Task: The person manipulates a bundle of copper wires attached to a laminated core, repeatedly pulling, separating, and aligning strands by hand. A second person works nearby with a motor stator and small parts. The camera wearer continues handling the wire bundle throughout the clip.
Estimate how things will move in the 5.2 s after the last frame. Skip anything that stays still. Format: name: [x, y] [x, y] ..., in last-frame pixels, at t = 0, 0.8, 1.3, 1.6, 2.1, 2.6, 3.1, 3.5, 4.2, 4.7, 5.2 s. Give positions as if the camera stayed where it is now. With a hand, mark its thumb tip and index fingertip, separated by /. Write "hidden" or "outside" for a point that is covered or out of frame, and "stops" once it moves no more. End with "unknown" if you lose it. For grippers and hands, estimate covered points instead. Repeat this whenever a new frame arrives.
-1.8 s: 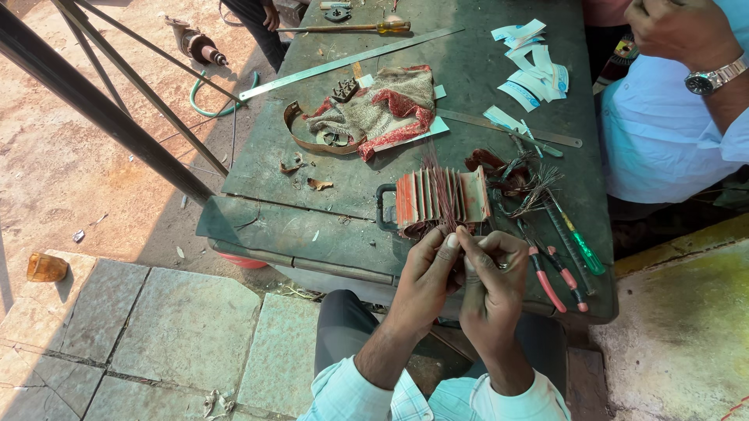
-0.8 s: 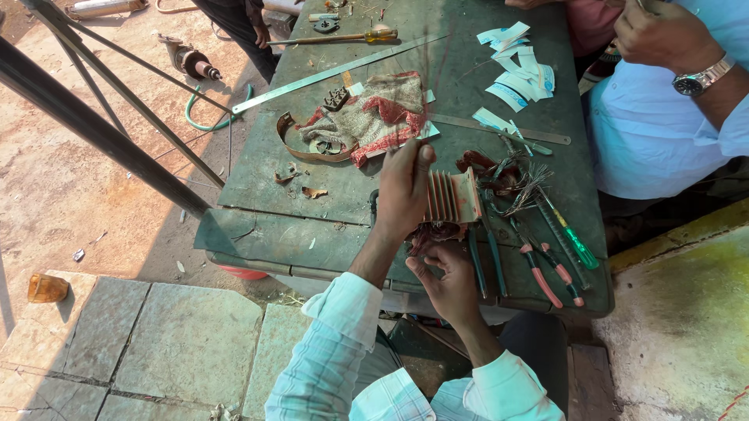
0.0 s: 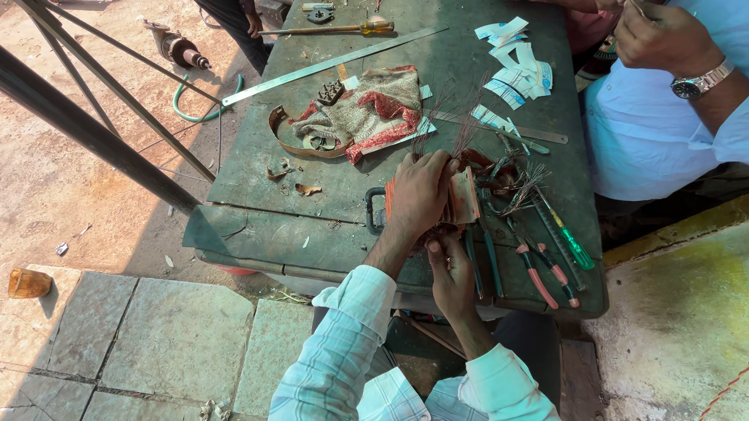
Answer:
bundle of copper wires: [442, 152] [445, 151] [441, 151] [436, 149] [436, 144] [503, 212] [484, 220] [486, 225] [471, 220] [480, 240] [492, 250]
left hand: [454, 163]/[447, 166] [456, 165]/[448, 166] [453, 161]/[445, 165] [446, 159]/[438, 162] [440, 152]/[432, 162] [495, 222]/[509, 243] [489, 237]/[507, 248] [494, 244]/[518, 238] [457, 229]/[472, 253] [446, 247]/[449, 278] [461, 262]/[461, 293]
right hand: [433, 245]/[425, 240] [446, 269]/[430, 263] [460, 313]/[445, 310] [494, 300]/[477, 300] [680, 334]/[647, 330] [576, 256]/[568, 240] [517, 267]/[511, 257] [500, 260]/[503, 244] [493, 267]/[498, 262] [526, 257]/[551, 246] [526, 261]/[499, 244]

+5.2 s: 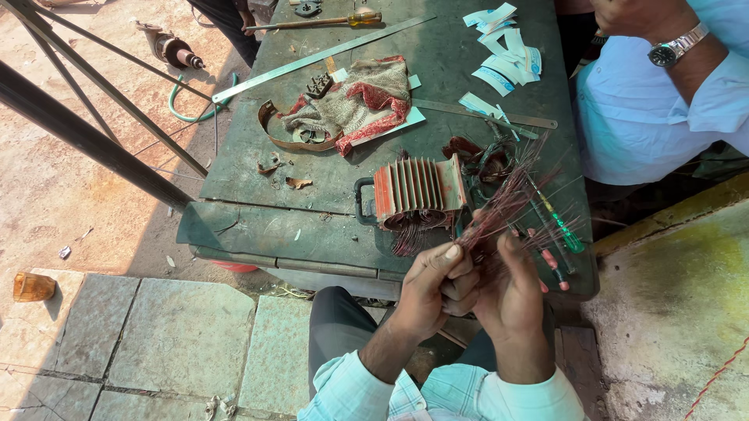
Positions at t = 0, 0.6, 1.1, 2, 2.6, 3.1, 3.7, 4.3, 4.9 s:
bundle of copper wires: [477, 230] [462, 231] [444, 237] [334, 214] [400, 149] [391, 144] [439, 205] [431, 209] [461, 221]
left hand: [447, 243]/[448, 274] [441, 249]/[451, 267] [426, 253]/[442, 268] [330, 225]/[349, 235] [420, 163]/[416, 157] [394, 155]/[395, 157] [433, 220]/[458, 222] [421, 224]/[437, 239] [454, 251]/[471, 254]
right hand: [511, 240]/[486, 225] [514, 221]/[498, 221] [527, 217]/[509, 233] [453, 237]/[445, 241] [441, 245]/[431, 256] [542, 292]/[525, 292] [452, 246]/[451, 226] [443, 253]/[444, 241] [444, 215]/[454, 199]

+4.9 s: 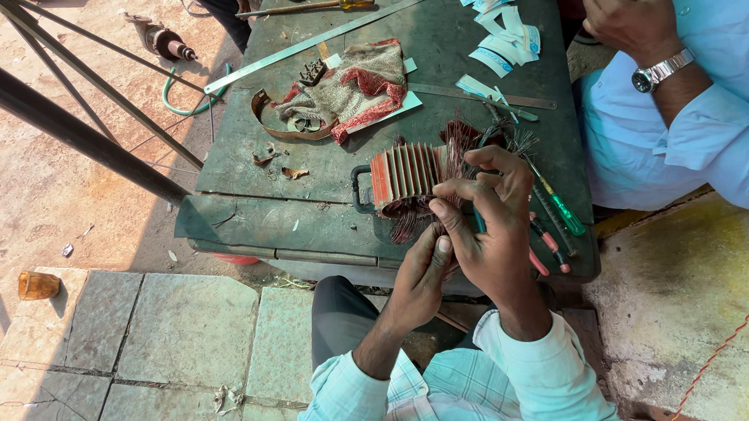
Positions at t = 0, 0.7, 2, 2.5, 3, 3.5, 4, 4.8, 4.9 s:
bundle of copper wires: [451, 210] [466, 222] [470, 219] [438, 214] [417, 210] [414, 211] [408, 219] [420, 229] [415, 226]
left hand: [445, 240]/[463, 243] [467, 254]/[466, 269] [470, 253]/[464, 262] [433, 231]/[454, 243] [398, 216]/[418, 230] [391, 223]/[411, 238] [395, 239]/[424, 240] [403, 251]/[427, 265] [401, 246]/[424, 260]
right hand: [432, 204]/[442, 188] [499, 155]/[510, 146] outside [621, 343]/[637, 306] [488, 345]/[484, 333] [549, 275]/[526, 277] [595, 185]/[608, 169] [689, 134]/[655, 138] outside/[723, 139]

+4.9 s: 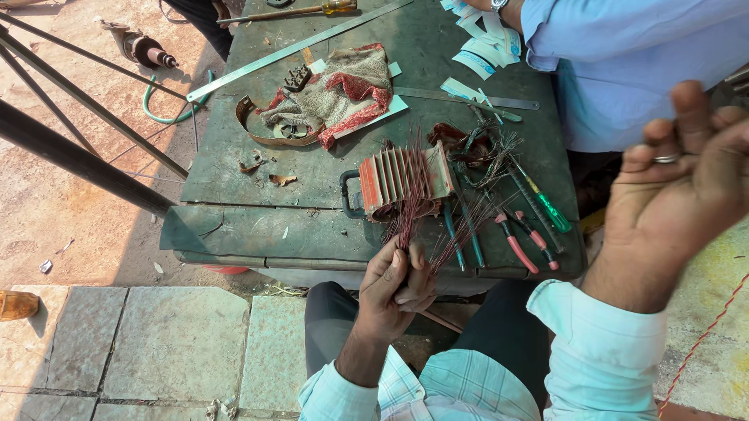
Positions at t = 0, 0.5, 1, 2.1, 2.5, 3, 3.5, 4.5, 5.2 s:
bundle of copper wires: [408, 229] [405, 222] [402, 220] [385, 224] [395, 232] [306, 262] [308, 203] [367, 132] [398, 187]
left hand: [394, 250]/[418, 263] [397, 237]/[420, 245] [384, 231]/[414, 228] [364, 238]/[389, 260] [374, 246]/[388, 272] [298, 290]/[319, 313] [319, 217]/[338, 223] [387, 145]/[390, 155] [406, 206]/[426, 210]
right hand: [737, 142]/[702, 137] [655, 227]/[636, 194] [480, 314]/[467, 303] [505, 262]/[481, 270] [478, 246]/[467, 260] [479, 218]/[471, 217] [411, 238]/[408, 237] [594, 279]/[576, 267] [418, 213]/[422, 190]

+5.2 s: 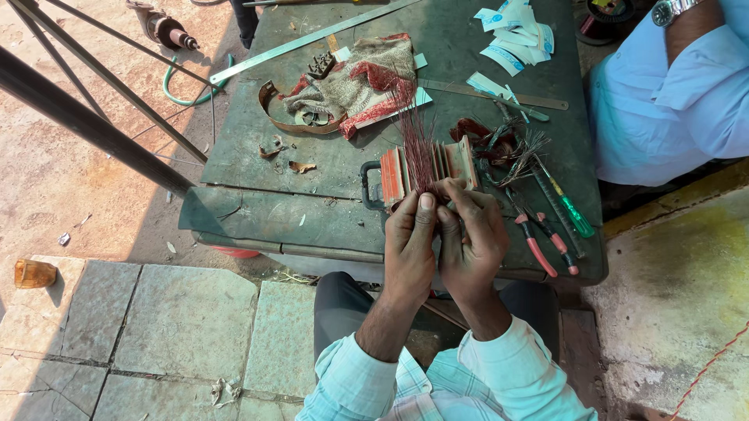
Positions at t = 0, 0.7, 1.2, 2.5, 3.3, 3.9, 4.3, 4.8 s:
bundle of copper wires: [423, 178] [270, 175] [365, 132] [424, 182] [355, 155] [424, 136] [405, 122] [380, 128]
left hand: [429, 197]/[449, 203] [271, 185]/[295, 188] [391, 140]/[394, 143] [429, 197]/[451, 179] [369, 169]/[382, 175] [448, 162]/[431, 153] [434, 148]/[416, 147] [412, 143]/[392, 156]
right hand: [441, 205]/[448, 182] [422, 242]/[421, 233] [456, 231]/[453, 230] [442, 209]/[443, 189] [415, 243]/[415, 239] [445, 226]/[434, 239] [524, 265]/[507, 273] [620, 254]/[597, 259]

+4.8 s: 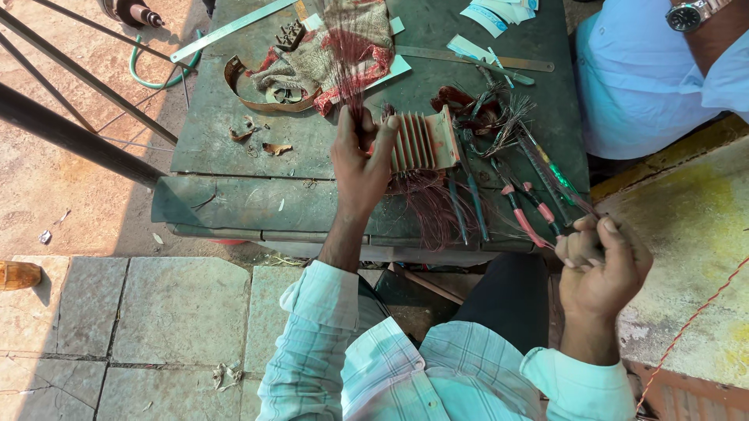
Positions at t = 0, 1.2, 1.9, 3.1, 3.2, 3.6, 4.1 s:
bundle of copper wires: [355, 103] [371, 242] [375, 247] [342, 248] [357, 247] [365, 248] [301, 276]
left hand: [391, 118]/[369, 134] [404, 253]/[391, 262] [408, 266]/[394, 248] [357, 254]/[372, 248] [367, 256]/[387, 248] [368, 265]/[383, 242] [335, 310]/[328, 269]
right hand: [614, 226]/[590, 233] [488, 226]/[486, 219] [410, 248]/[420, 234] [544, 248]/[566, 245] [486, 240]/[509, 229] [363, 256]/[375, 239] [308, 306]/[310, 285]

